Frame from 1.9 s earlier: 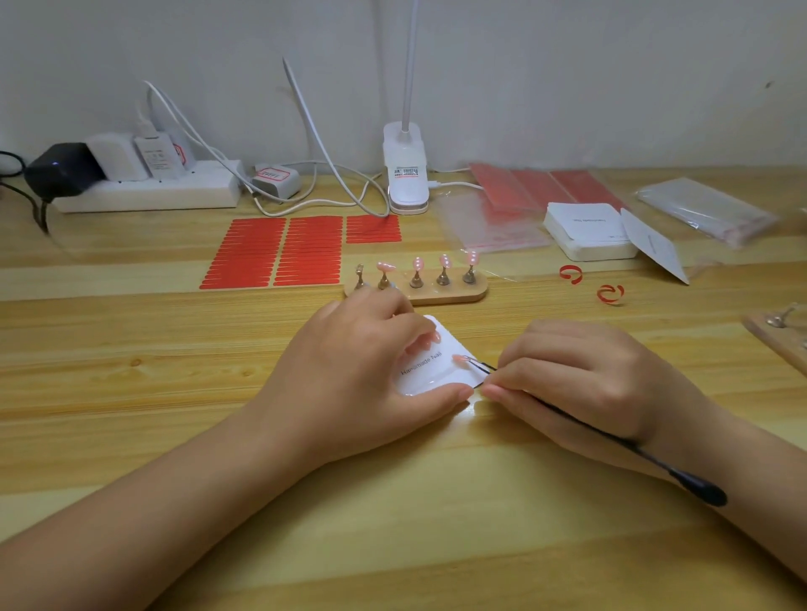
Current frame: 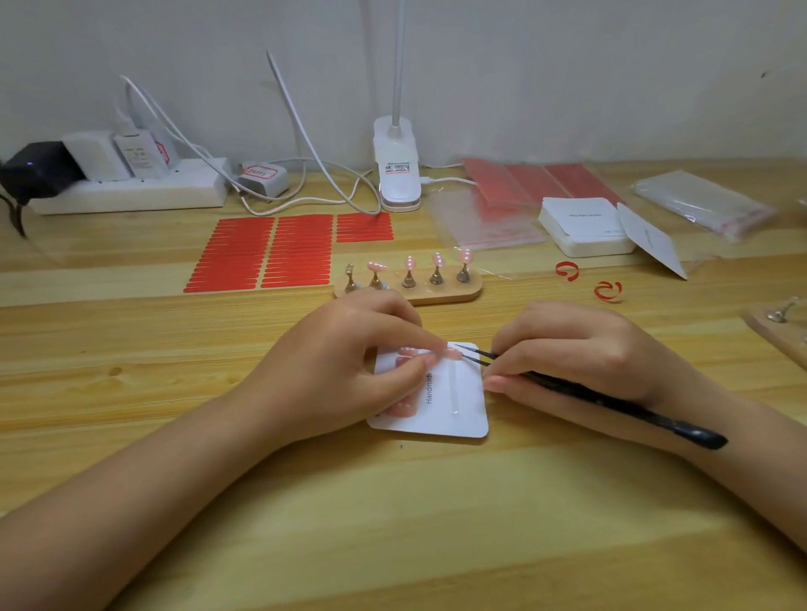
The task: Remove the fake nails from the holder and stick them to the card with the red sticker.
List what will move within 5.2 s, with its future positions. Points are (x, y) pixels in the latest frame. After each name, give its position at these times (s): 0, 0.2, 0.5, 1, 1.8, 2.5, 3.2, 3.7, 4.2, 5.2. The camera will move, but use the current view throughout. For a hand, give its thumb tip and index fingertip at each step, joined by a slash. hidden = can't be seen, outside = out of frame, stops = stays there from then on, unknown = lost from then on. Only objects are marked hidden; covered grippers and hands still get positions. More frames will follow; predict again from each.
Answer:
black tweezers: hidden (603, 394) (642, 336) (570, 374) (551, 376) (559, 368) (553, 377) (609, 356) (594, 336) (588, 344)
white nail display card: (430, 391) (430, 390) (429, 390) (436, 381) (426, 370) (426, 371) (427, 371) (419, 364) (419, 350) (419, 351)
small pink fake nail: (451, 353) (454, 355) (453, 355) (477, 376) (466, 382) (467, 380) (463, 384) (454, 366) stops
left hand: (434, 355)/(457, 347) (434, 356)/(452, 349) (432, 358)/(443, 349) (430, 395)/(486, 321) (447, 400)/(477, 315) (441, 395)/(472, 322) (444, 394)/(469, 319) (432, 384)/(465, 316) (431, 375)/(450, 311) (428, 372)/(444, 307)

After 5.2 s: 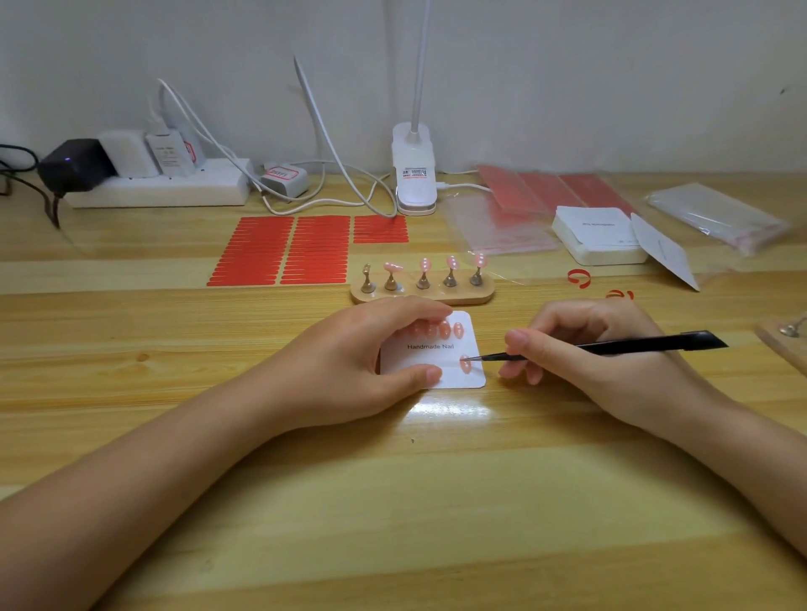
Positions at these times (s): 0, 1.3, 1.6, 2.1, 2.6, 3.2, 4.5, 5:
black tweezers: (598, 348) (598, 348) (596, 344) (598, 345) (616, 311) (611, 301) (494, 299) (490, 293)
left hand: (439, 370)/(457, 309) (442, 369)/(458, 308) (442, 369)/(458, 308) (442, 371)/(457, 306) (399, 271)/(410, 235) (404, 277)/(396, 272) (402, 278)/(395, 275) (402, 280)/(394, 278)
right hand: (507, 338)/(508, 365) (511, 339)/(512, 370) (512, 333)/(514, 366) (516, 331)/(516, 367) (602, 277)/(533, 307) (549, 313)/(522, 275) (415, 286)/(400, 279) unknown

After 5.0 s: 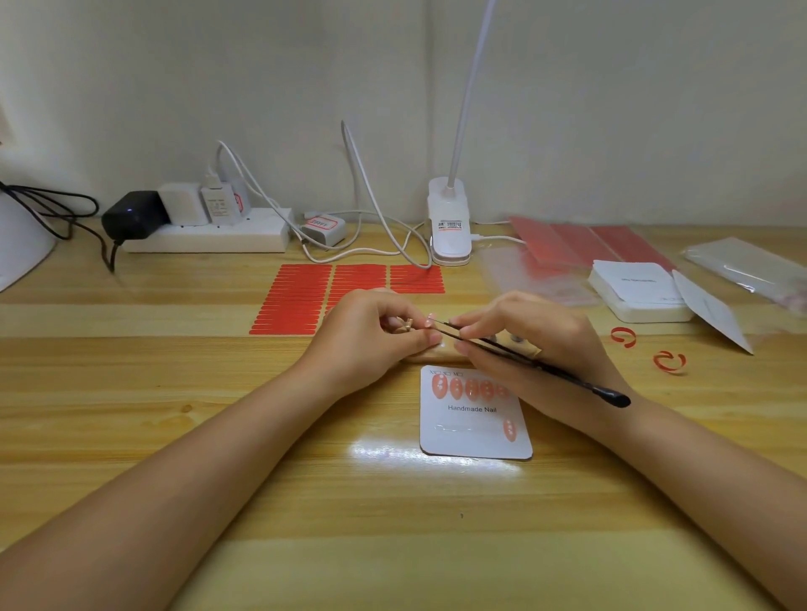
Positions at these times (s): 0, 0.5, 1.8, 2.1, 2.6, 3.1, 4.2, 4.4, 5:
black tweezers: (537, 355) (533, 349) (534, 354) (537, 341) (536, 335) (537, 337) (671, 401) (675, 406) (688, 419)
pink fake nail: (430, 320) (430, 320) (431, 318) (433, 307) (432, 306) (439, 299) (504, 339) (503, 353) (499, 395)
left hand: (442, 335)/(436, 334) (442, 334)/(434, 332) (445, 335)/(436, 333) (445, 336)/(434, 335) (445, 335)/(434, 334) (444, 335)/(434, 336) (425, 332)/(433, 300) (451, 382)/(463, 364) (483, 440)/(490, 407)

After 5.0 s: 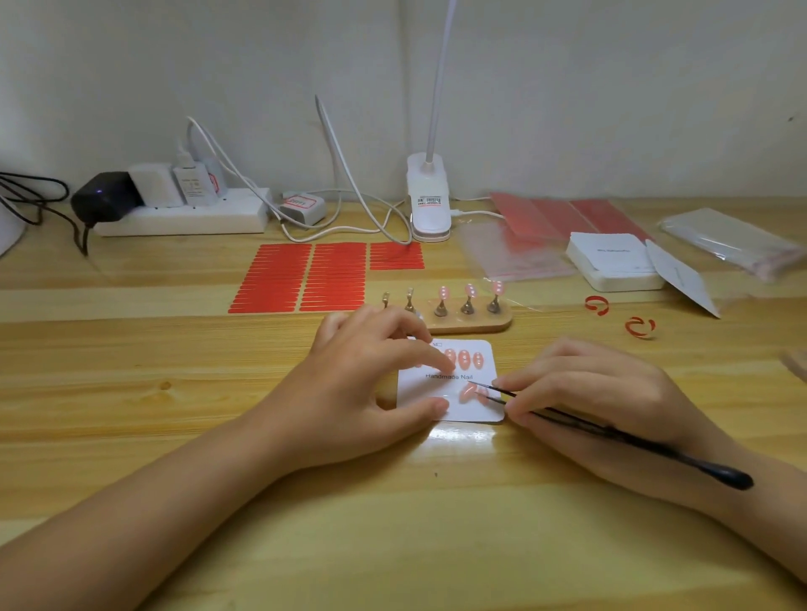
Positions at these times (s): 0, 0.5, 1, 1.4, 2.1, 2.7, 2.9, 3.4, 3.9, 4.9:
black tweezers: (645, 372) (655, 382) (635, 372) (617, 370) (589, 368) (580, 373) (579, 364) (578, 370) (574, 372) (575, 376)
white nail display card: (449, 380) (449, 380) (447, 376) (461, 393) (457, 393) (458, 395) (467, 394) stops
small pink fake nail: (483, 394) (483, 394) (482, 387) (459, 424) (463, 427) (465, 426) (459, 427) (446, 422) stops
pink fake nail: (472, 361) (469, 393) (468, 388) (450, 411) (452, 413) (453, 413) (455, 390) (454, 397) (449, 402) (447, 409)
left hand: (455, 403)/(465, 373) (454, 403)/(458, 381) (457, 402)/(448, 384) (417, 377)/(479, 386) (464, 443)/(477, 395) (464, 443)/(481, 399) (457, 436)/(478, 400) (441, 397)/(479, 358) (440, 400)/(454, 375) (451, 391)/(454, 382)

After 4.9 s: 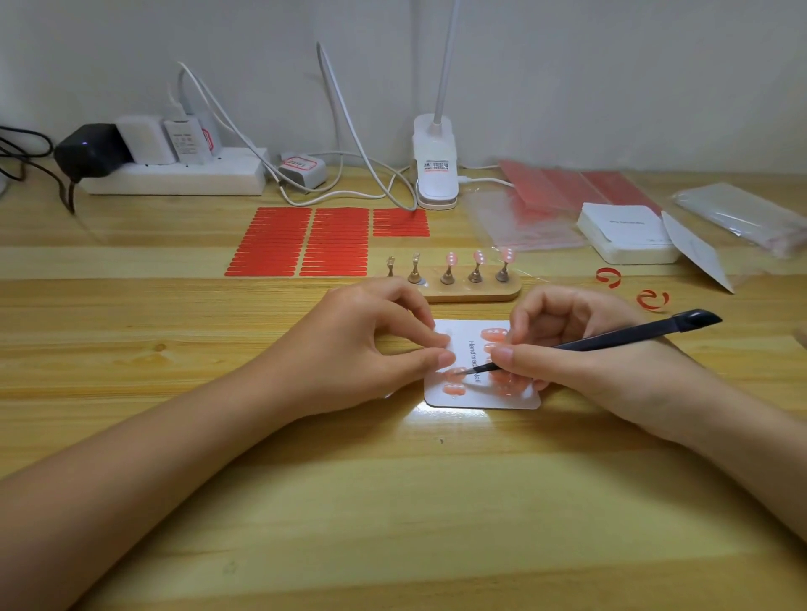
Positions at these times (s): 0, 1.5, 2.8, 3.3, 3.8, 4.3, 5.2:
black tweezers: (593, 343) (632, 372) (578, 378) (574, 380) (578, 375) (586, 380) (637, 352)
white nail display card: (479, 365) (483, 358) (455, 355) stops
small pink fake nail: (454, 391) (507, 388) hidden hidden hidden hidden (493, 366)
pink fake nail: (455, 375) (494, 377) (477, 365) stops
left hand: (460, 357)/(462, 350) (460, 377)/(423, 403) (452, 376)/(470, 328) (452, 375)/(469, 330) (454, 376)/(469, 328) (454, 377)/(471, 327) (452, 378)/(462, 312)
right hand: (487, 359)/(511, 345) (525, 315)/(510, 338) (477, 380)/(478, 367) (481, 374)/(478, 370) (473, 379)/(481, 367) (484, 367)/(484, 365) (502, 319)/(525, 316)

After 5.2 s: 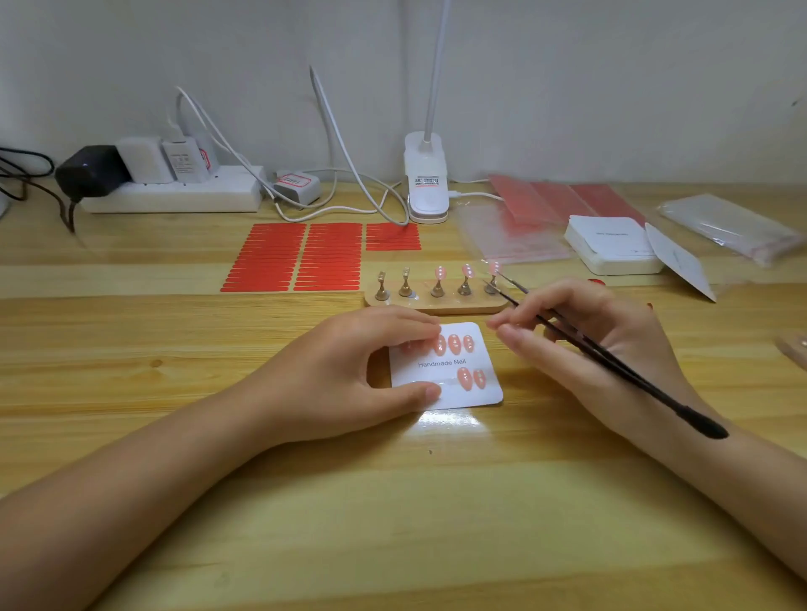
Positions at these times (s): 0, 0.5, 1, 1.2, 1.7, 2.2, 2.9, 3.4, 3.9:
black tweezers: (613, 363) (631, 338) (623, 334) (617, 337) (580, 342) (581, 351) (592, 333) (597, 333) (615, 340)
white nail display card: (443, 367) (424, 362) (424, 362) (424, 362) (429, 362) (427, 363) (427, 363) (424, 369) (430, 360)
small pink fake nail: (479, 378) (462, 366) (462, 366) (462, 366) (465, 372) (462, 377) (461, 376) (460, 382) (468, 383)
pink fake nail: (465, 378) (448, 367) (448, 367) (448, 367) (450, 372) (447, 376) (446, 375) (445, 381) (452, 381)
left hand: (440, 390)/(450, 325) (424, 291)/(434, 249) (445, 291)/(433, 240) (428, 289)/(436, 268) (443, 400)/(460, 329) (434, 406)/(455, 313) (440, 400)/(457, 296) (435, 412)/(463, 302) (436, 410)/(471, 270)
right hand: (486, 333)/(507, 330) (532, 292)/(515, 285) (521, 318)/(514, 304) (521, 345)/(506, 327) (487, 362)/(491, 356) (484, 374)/(489, 371) (518, 348)/(508, 336) (519, 344)/(503, 325) (520, 295)/(486, 302)

